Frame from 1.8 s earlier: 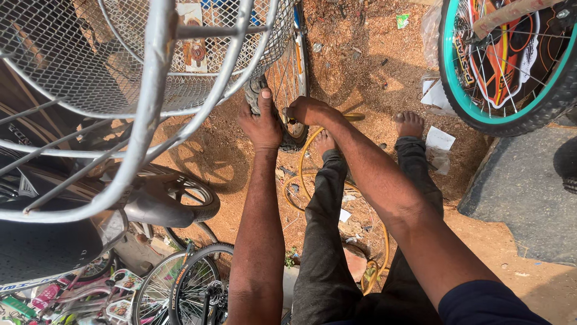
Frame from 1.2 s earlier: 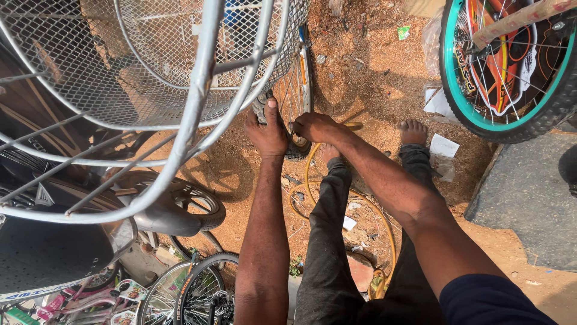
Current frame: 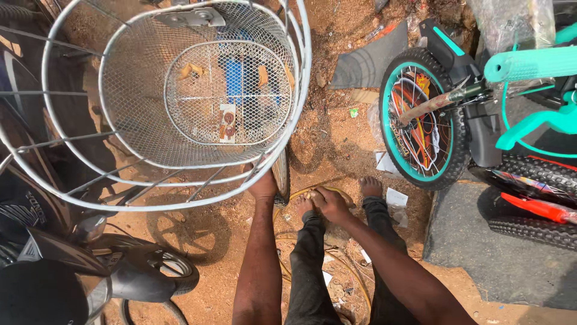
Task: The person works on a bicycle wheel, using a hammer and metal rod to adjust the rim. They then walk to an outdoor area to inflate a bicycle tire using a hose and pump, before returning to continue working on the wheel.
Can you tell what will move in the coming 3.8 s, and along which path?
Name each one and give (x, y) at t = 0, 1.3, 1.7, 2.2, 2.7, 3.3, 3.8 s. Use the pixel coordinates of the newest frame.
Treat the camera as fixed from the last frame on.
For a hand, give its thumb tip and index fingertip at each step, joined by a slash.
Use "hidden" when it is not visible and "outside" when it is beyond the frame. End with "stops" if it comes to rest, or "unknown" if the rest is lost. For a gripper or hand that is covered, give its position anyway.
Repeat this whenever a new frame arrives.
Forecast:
yellow air hose with brass nozzle: (305, 192) outside outside outside outside outside outside
left hand: (267, 152)/(262, 153) (149, 307)/(167, 302) (50, 284)/(74, 273) outside outside outside outside
right hand: (313, 191)/(313, 189) outside/(40, 312) outside outside outside/(24, 137) outside outside

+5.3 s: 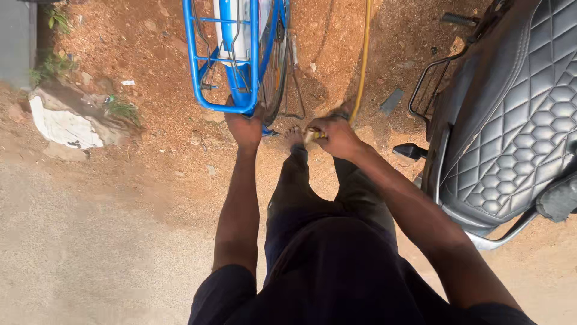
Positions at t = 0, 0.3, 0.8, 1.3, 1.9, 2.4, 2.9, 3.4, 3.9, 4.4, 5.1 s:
yellow air hose with brass nozzle: (363, 77) (307, 66) (302, 84) (299, 80) (317, 98) (313, 100) (315, 103) (306, 99) (305, 98) (307, 99) (307, 107)
left hand: (261, 111)/(238, 102) (263, 83)/(231, 70) (258, 87)/(229, 76) (254, 89)/(224, 79) (264, 115)/(239, 107) (255, 126)/(241, 119) (247, 130)/(237, 125) (248, 129)/(223, 119) (248, 133)/(228, 122) (246, 132)/(225, 121) (247, 124)/(225, 117)
right hand: (314, 141)/(308, 128) (270, 108)/(268, 104) (257, 124)/(251, 116) (255, 124)/(254, 121) (277, 129)/(277, 129) (265, 138)/(265, 138) (261, 140)/(266, 135) (263, 140)/(265, 135) (262, 141)/(264, 139) (269, 138)/(267, 131) (275, 133)/(275, 131)

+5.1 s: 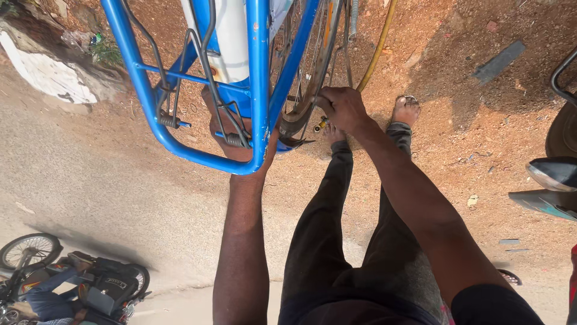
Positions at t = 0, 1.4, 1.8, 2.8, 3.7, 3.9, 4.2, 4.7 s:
yellow air hose with brass nozzle: (377, 56) (408, 99) (384, 92) (369, 90) (367, 92) (355, 84) stops
left hand: (272, 100)/(227, 85) (278, 91)/(222, 85) (282, 97)/(239, 90) (273, 95)/(219, 86) (272, 94)/(218, 85) (270, 93)/(211, 85) stops
right hand: (316, 100)/(316, 96) (326, 77)/(329, 96) (304, 70)/(314, 90) (298, 72)/(307, 89) (296, 75)/(306, 90) (295, 83)/(300, 89) (295, 98)/(295, 91) (291, 92)/(284, 87)

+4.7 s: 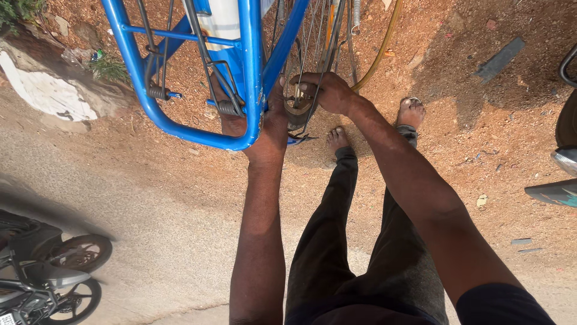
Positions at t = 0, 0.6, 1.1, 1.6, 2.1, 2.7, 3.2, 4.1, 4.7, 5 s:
yellow air hose with brass nozzle: (380, 54) (391, 48) (379, 43) (399, 24) (514, 18) outside stops
left hand: (281, 81)/(225, 69) (275, 78)/(221, 65) (264, 66)/(234, 63) (263, 77)/(235, 78) (257, 80)/(237, 79) (256, 80)/(228, 78) (254, 81)/(239, 78) (252, 82)/(228, 81) (248, 90)/(227, 87) (246, 93)/(206, 88)
right hand: (300, 87)/(292, 83) (301, 93)/(295, 82) (296, 91)/(290, 81) (294, 98)/(288, 86) (414, 90)/(412, 85) (298, 97)/(296, 95) (288, 97)/(285, 97) (279, 95)/(282, 95) (285, 100)/(287, 98) (411, 62)/(411, 66)

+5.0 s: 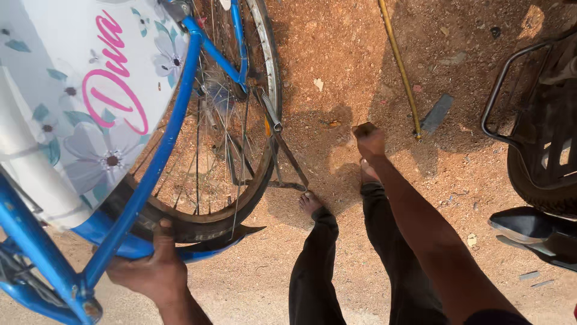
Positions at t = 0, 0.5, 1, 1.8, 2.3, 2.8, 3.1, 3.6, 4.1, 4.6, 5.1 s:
yellow air hose with brass nozzle: (400, 69) (389, 82) (440, 81) hidden hidden hidden hidden hidden hidden hidden hidden
left hand: (166, 219)/(123, 223) (188, 201)/(142, 211) (188, 244)/(147, 248) outside unknown
right hand: (354, 131)/(356, 134) (393, 107)/(400, 103) (381, 181)/(377, 174) unknown

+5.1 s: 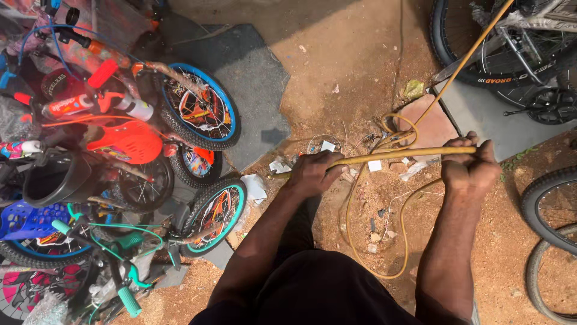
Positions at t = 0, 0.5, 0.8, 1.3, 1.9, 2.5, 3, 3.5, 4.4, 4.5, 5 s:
yellow air hose with brass nozzle: (401, 153) outside outside outside outside outside outside outside outside outside hidden
left hand: (344, 169)/(342, 159) outside outside outside outside outside outside outside outside outside outside
right hand: (492, 152)/(481, 144) outside outside outside outside outside outside outside outside outside outside

